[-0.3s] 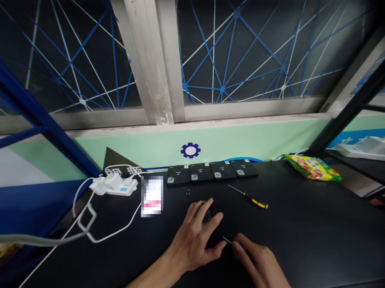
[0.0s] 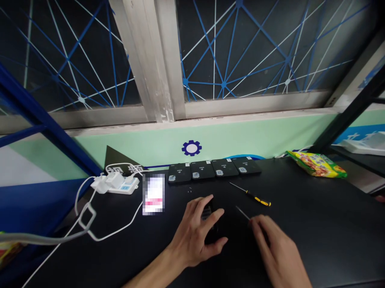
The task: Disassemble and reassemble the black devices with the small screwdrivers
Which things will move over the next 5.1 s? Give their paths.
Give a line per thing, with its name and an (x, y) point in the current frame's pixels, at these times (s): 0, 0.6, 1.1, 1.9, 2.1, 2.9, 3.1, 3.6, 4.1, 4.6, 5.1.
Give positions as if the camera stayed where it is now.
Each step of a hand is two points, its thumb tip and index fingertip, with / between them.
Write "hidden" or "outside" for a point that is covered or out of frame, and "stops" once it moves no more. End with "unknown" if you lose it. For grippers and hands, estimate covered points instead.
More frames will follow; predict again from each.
black device cover with metal plate: (211, 222) (212, 225) (206, 217) (209, 191) (215, 191) (241, 180) (243, 179) (240, 190) (220, 207) (213, 206) (213, 210)
black device base with green circuit board: (212, 235) (213, 236) (207, 231) (204, 221) (204, 221) (218, 208) (219, 202) (214, 190) stops
screwdriver with red and clear blue handle: (247, 218) (255, 187) (264, 192) stops
left hand: (224, 239)/(224, 212) (226, 245)/(224, 215) (225, 240)/(211, 208) (279, 277)/(282, 246) (248, 275)/(266, 264) (217, 228)/(218, 195) (216, 219)/(219, 196) (211, 206)/(213, 201) (205, 198)/(206, 191) (204, 196)/(202, 191) (212, 223)/(213, 195)
right hand: (253, 227)/(250, 230) (255, 187)/(255, 187) (204, 192)/(206, 203) (205, 197)/(197, 186) (215, 193)/(207, 184) (242, 182)/(235, 172) (243, 181)/(236, 172) (237, 191)/(228, 179) (223, 216)/(210, 215) (228, 196)/(220, 186) (227, 204)/(222, 195)

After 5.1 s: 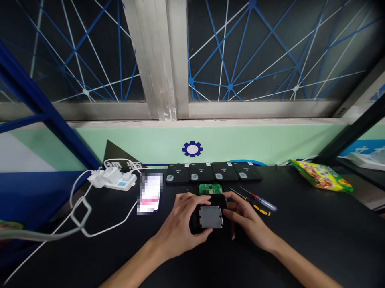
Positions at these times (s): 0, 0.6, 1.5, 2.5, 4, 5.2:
black device cover with metal plate: (209, 215) (212, 232) stops
yellow and black screwdriver: (255, 206) (251, 198) (243, 195) (239, 201) (235, 211) (235, 204)
left hand: (207, 228)/(211, 200) (209, 246)/(207, 226) (209, 248)/(206, 230) (206, 257)/(201, 227) stops
right hand: (224, 210)/(219, 200) (247, 194)/(248, 195) (245, 191)/(241, 189) (234, 183)/(243, 208) (229, 200)/(236, 222) (235, 194)/(233, 208)

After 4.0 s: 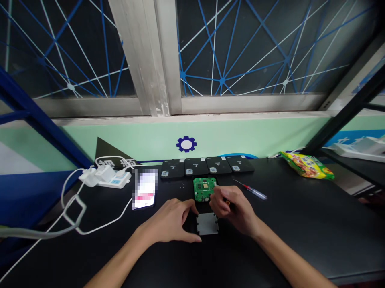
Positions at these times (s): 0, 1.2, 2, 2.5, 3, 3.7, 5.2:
yellow and black screwdriver: (226, 201) (226, 195) (230, 196) (228, 199) (228, 199) (226, 196) (227, 192)
right hand: (220, 191)/(228, 211) (226, 185)/(225, 198) (229, 180)/(225, 198) (223, 183)/(225, 203) (225, 185)/(229, 204) (224, 182)/(225, 201) (226, 178)/(224, 198)

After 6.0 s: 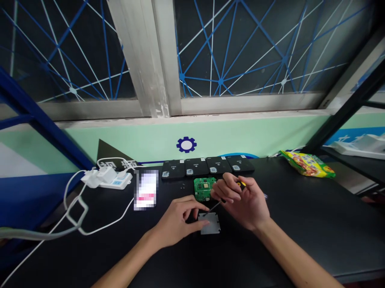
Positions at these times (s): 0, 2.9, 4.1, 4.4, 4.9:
yellow and black screwdriver: (236, 189) (310, 221) (207, 197) (202, 198) (205, 194)
left hand: (208, 222)/(208, 213) (184, 191)/(185, 188) (203, 241)/(197, 218) stops
right hand: (236, 176)/(242, 194) (300, 200)/(285, 228) (205, 188)/(207, 209) (202, 186)/(200, 197) (204, 179)/(201, 194)

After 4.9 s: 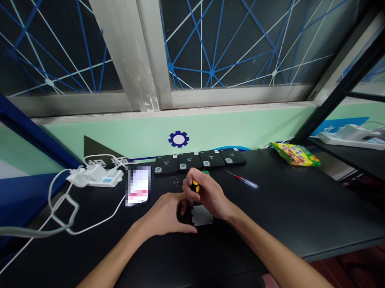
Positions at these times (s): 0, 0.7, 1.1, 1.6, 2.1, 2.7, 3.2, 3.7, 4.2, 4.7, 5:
right hand: (194, 172)/(191, 188) (193, 174)/(188, 193) (190, 179)/(188, 190) (191, 181)/(191, 188) (193, 177)/(188, 190) (191, 182)/(188, 191) (193, 174)/(188, 193) (190, 181)/(189, 200) (194, 175)/(190, 198) (192, 178)/(187, 199) (194, 174)/(188, 194)

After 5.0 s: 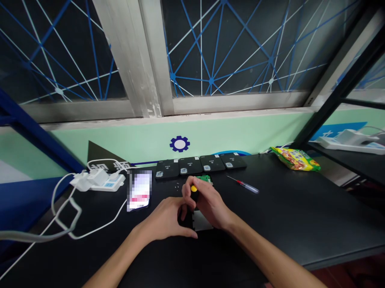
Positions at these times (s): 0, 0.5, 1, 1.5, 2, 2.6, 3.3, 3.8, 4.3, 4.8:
yellow and black screwdriver: (194, 193) (194, 198) (197, 195) (197, 193) (204, 187) (214, 179) (213, 180) stops
left hand: (198, 239)/(192, 213) (198, 239)/(191, 216) (198, 240)/(192, 214) (193, 214)/(194, 213) (195, 212)/(194, 213) (186, 196)/(186, 198) (172, 190)/(175, 191) (170, 192)/(175, 193) (171, 191)/(178, 181) (174, 188)/(178, 180)
right hand: (195, 178)/(189, 197) (190, 189)/(189, 196) (194, 179)/(191, 203) (195, 180)/(193, 202) (202, 172)/(204, 195) (213, 164)/(218, 185) (211, 165)/(216, 185) stops

